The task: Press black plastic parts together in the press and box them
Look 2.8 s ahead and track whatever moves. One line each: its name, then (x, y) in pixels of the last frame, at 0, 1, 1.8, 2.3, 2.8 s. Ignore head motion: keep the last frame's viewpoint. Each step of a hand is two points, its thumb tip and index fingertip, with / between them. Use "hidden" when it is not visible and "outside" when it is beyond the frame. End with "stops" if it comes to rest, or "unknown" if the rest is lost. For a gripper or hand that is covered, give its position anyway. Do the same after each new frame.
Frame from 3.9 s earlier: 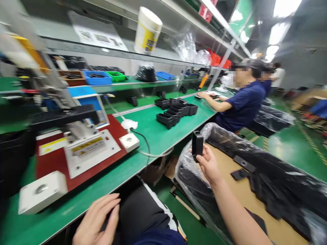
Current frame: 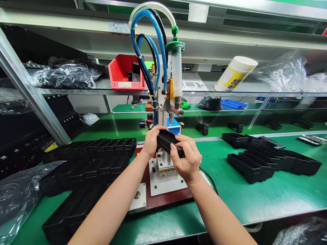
left hand: (158, 130)/(166, 130) (161, 131)/(167, 132) (160, 129)/(168, 131) (162, 130)/(166, 129) (152, 125)/(161, 129)
right hand: (173, 145)/(174, 148) (174, 143)/(174, 150) (173, 144)/(174, 150) (175, 149)/(173, 145) (171, 153)/(185, 131)

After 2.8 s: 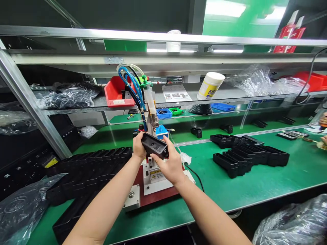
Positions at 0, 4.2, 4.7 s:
black plastic hollow housing: (154, 145) (129, 140) (129, 140)
left hand: (140, 134)/(148, 137) outside outside

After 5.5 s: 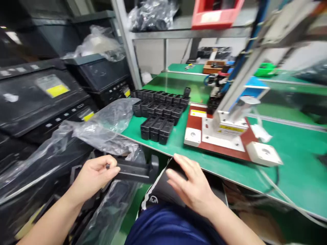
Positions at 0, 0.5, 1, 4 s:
black plastic ribbed bracket: (134, 170) (246, 151) (251, 101) (243, 105)
left hand: (120, 167)/(109, 174) (236, 137)/(233, 133) (248, 79)/(248, 88) unknown
right hand: (176, 179)/(167, 174) (257, 169)/(276, 151) (264, 101)/(270, 95) unknown

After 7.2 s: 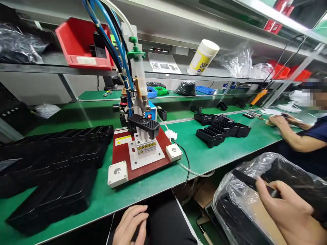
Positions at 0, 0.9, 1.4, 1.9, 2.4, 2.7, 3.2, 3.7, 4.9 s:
black plastic hollow housing: hidden (138, 211) (137, 219) (141, 216) (142, 215) (143, 175) (146, 119) (141, 118) (145, 118)

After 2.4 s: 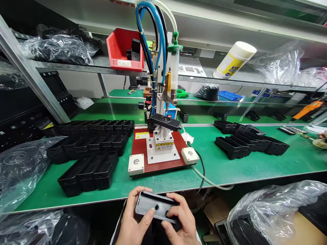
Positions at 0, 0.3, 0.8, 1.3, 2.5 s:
black plastic hollow housing: (156, 207) (162, 169) (168, 118) (165, 116) (168, 117)
left hand: (151, 206)/(145, 191) (157, 172)/(149, 152) (159, 108)/(160, 109) (156, 110)/(162, 110) (155, 108)/(161, 109)
right hand: (169, 223)/(169, 219) (170, 182)/(173, 175) (171, 117)/(170, 119) (172, 115)/(168, 121) (176, 117)/(174, 113)

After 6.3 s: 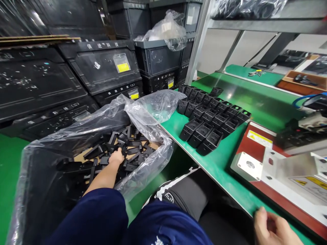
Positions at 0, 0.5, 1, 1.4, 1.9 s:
black plastic ribbed bracket: hidden (132, 138) (227, 209) outside (259, 242)
left hand: (125, 155)/(122, 152) (136, 140)/(134, 137) (231, 216)/(233, 211) outside outside

